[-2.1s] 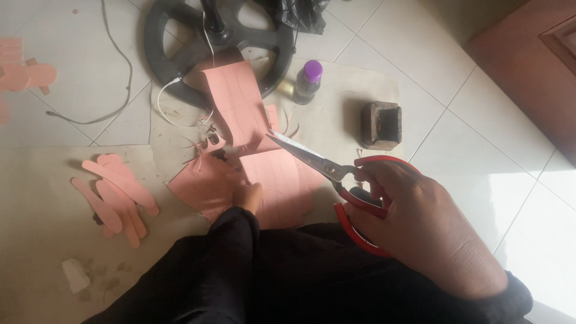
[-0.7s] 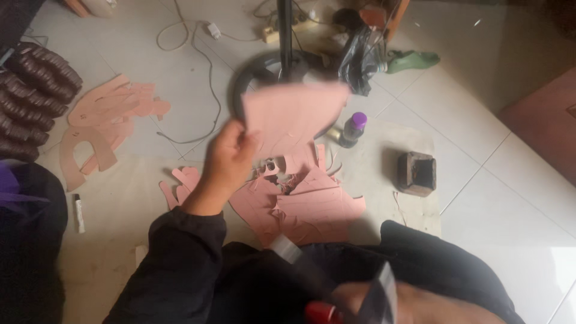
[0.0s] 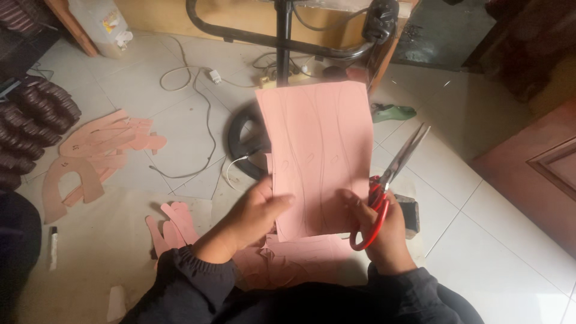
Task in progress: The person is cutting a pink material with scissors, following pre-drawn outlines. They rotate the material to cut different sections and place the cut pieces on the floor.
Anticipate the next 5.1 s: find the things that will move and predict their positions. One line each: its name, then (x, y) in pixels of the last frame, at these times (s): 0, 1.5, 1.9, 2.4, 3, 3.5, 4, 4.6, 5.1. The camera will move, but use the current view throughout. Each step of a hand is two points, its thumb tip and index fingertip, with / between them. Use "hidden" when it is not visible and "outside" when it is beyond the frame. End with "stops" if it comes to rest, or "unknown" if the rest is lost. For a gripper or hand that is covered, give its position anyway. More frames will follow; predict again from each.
red-handled scissors: (382, 190) (340, 232) (342, 232) (348, 233) (346, 235) (346, 238) (345, 236) (341, 231) (339, 235)
pink sheet with drawn outlines: (317, 159) (246, 135) (247, 135) (245, 126) (270, 124) (281, 128) (279, 128) (282, 131) (293, 135)
left hand: (289, 198)/(293, 185) (296, 190)/(304, 211) (299, 193)/(305, 213) (296, 190)/(313, 201) (300, 195)/(305, 187) (305, 199)/(306, 194) (302, 198)/(300, 187) (300, 199)/(298, 192) (305, 207)/(308, 213)
right hand: (349, 196)/(350, 197) (321, 240)/(320, 234) (328, 242)/(330, 249) (336, 245)/(341, 247) (335, 248)/(343, 246) (337, 251)/(343, 253) (339, 248)/(344, 255) (330, 239)/(345, 252) (326, 245)/(332, 251)

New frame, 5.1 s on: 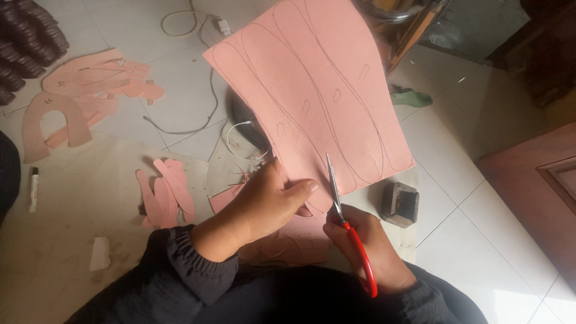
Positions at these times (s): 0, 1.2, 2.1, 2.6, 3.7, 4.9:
red-handled scissors: (343, 218) (335, 217) (334, 222) (335, 221) (335, 219) (332, 223)
pink sheet with drawn outlines: (313, 103) (306, 103) (326, 121) (322, 121) (323, 126) (351, 142)
left hand: (315, 184)/(316, 191) (302, 165)/(288, 170) (310, 178)/(307, 168) (309, 178)/(309, 167) (308, 182)/(300, 175) (310, 190)/(308, 189)
right hand: (329, 226)/(333, 233) (325, 227)/(334, 238) (323, 232)/(328, 247) (326, 231)/(331, 248) (329, 230)/(333, 244) (326, 239)/(317, 239)

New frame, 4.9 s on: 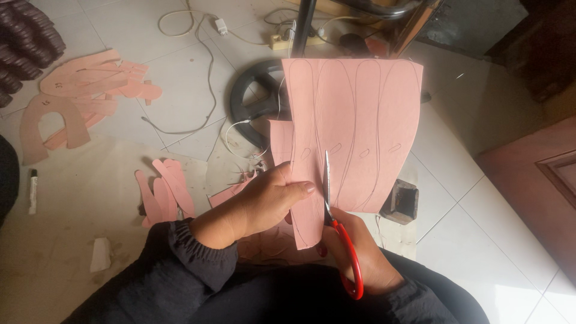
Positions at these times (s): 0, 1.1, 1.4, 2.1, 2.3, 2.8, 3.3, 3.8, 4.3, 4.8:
red-handled scissors: (331, 221) (329, 229) (332, 228) (330, 226) (329, 227) (330, 224) (335, 228) (336, 228) (335, 224) (337, 233)
pink sheet with drawn outlines: (349, 140) (339, 151) (340, 149) (334, 149) (333, 149) (329, 150) (343, 164) (344, 163) (336, 157) (339, 170)
left hand: (309, 187)/(307, 187) (302, 171)/(302, 174) (305, 170)/(304, 174) (303, 167)/(305, 169) (302, 168)/(304, 171) (298, 164)/(307, 164) (306, 188)/(301, 204) (309, 185)/(313, 200) (304, 170)/(301, 187) (300, 167)/(297, 183)
right hand: (326, 236)/(317, 237) (319, 244)/(313, 244) (320, 241)/(314, 242) (321, 239)/(323, 253) (323, 242)/(329, 259) (318, 229)/(315, 240) (322, 239)/(306, 228) (318, 240)/(308, 228) (326, 233)/(320, 233) (327, 246)/(312, 235)

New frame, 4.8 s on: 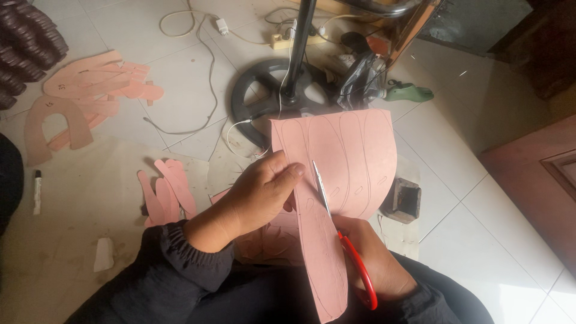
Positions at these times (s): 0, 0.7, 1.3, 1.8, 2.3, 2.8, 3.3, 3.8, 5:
red-handled scissors: (338, 232) (332, 231) (328, 205) (323, 196) (331, 199) (327, 196) (335, 198) (335, 204) (337, 208)
pink sheet with drawn outlines: (340, 169) (338, 169) (351, 176) (346, 175) (354, 176) (348, 178) (365, 180) (362, 182) (364, 185)
left hand: (301, 166)/(297, 182) (298, 164)/(298, 178) (309, 178)/(309, 191) (305, 174)/(306, 190) (312, 175)/(308, 187) (307, 173)/(310, 184) (319, 187)/(323, 196) (316, 183)/(317, 194) (313, 174)/(320, 179)
right hand: (329, 246)/(313, 234) (324, 247)/(313, 236) (313, 249)/(303, 215) (316, 242)/(316, 234) (316, 245)/(311, 224) (321, 240)/(321, 237) (318, 238)/(324, 223) (319, 234)/(324, 232) (321, 236)/(327, 236)

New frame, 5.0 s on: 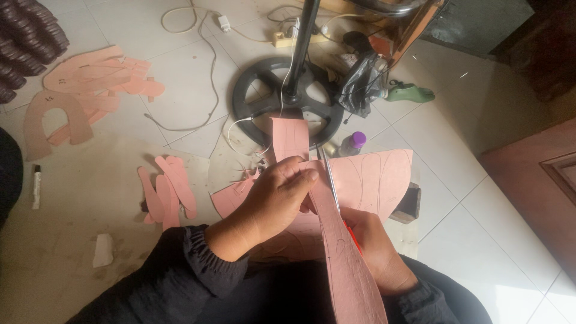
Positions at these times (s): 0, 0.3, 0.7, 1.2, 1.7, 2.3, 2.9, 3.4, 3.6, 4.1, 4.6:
red-handled scissors: (337, 207) (337, 206) (345, 218) (345, 219) (347, 221) (347, 222) (348, 226) (363, 199) (342, 208) (383, 188) (354, 191)
pink sheet with drawn outlines: (365, 184) (366, 184) (374, 187) (371, 189) (374, 197) (369, 199) (346, 196) (302, 211) stops
long curved pink strip: hidden hidden hidden hidden hidden hidden (293, 262) (278, 273) (291, 279) (274, 164) (320, 111)
left hand: (315, 172)/(322, 178) (315, 173)/(323, 178) (322, 183)/(324, 195) (320, 184)/(324, 191) (319, 189)/(324, 195) (315, 190)/(320, 194) (313, 198)/(313, 205) (323, 217)/(315, 215) (317, 254)/(306, 234) (282, 158)/(302, 160) (316, 173)/(319, 176)
right hand: (322, 235)/(327, 235) (321, 234)/(318, 218) (323, 236)/(320, 217) (328, 228)/(323, 219) (334, 233)/(330, 230) (336, 234)/(348, 241) (336, 241)/(344, 244) (342, 206)/(334, 210) (325, 223)/(324, 233) (376, 191)/(357, 194) (330, 195)/(324, 192)

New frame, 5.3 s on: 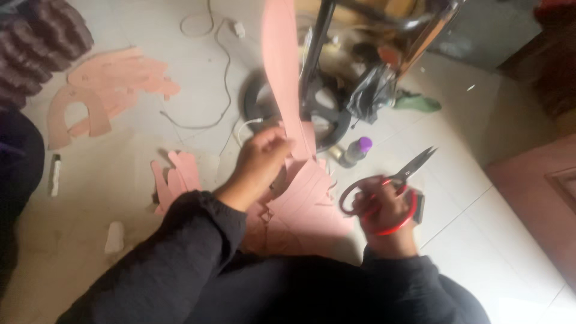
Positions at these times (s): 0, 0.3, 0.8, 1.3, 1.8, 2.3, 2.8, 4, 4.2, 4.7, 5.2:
red-handled scissors: (392, 184) (460, 187) (395, 180) (336, 210) (335, 209) (335, 208) (334, 208) (342, 211) stops
long curved pink strip: (284, 76) (225, 86) (241, 85) (252, 115) (245, 164) (244, 173) (240, 179) (249, 111) (254, 104) (257, 109) (253, 105)
left hand: (292, 147)/(291, 145) (249, 124)/(246, 116) (274, 143)/(272, 141) (320, 166)/(327, 171) (324, 174)/(330, 168) (324, 175)/(330, 168) (321, 174)/(321, 159) (320, 160)/(320, 164) (327, 164)/(331, 160) (332, 169)/(334, 164) (327, 168)/(329, 165)
right hand: (364, 196)/(363, 192) (447, 183)/(444, 187) (383, 186)/(367, 186) (312, 224)/(313, 204) (314, 221)/(308, 208) (314, 221)/(313, 208) (318, 220)/(318, 213) (328, 224)/(328, 225) (326, 228)/(327, 227) (329, 224)/(328, 227) (331, 225)/(334, 229)

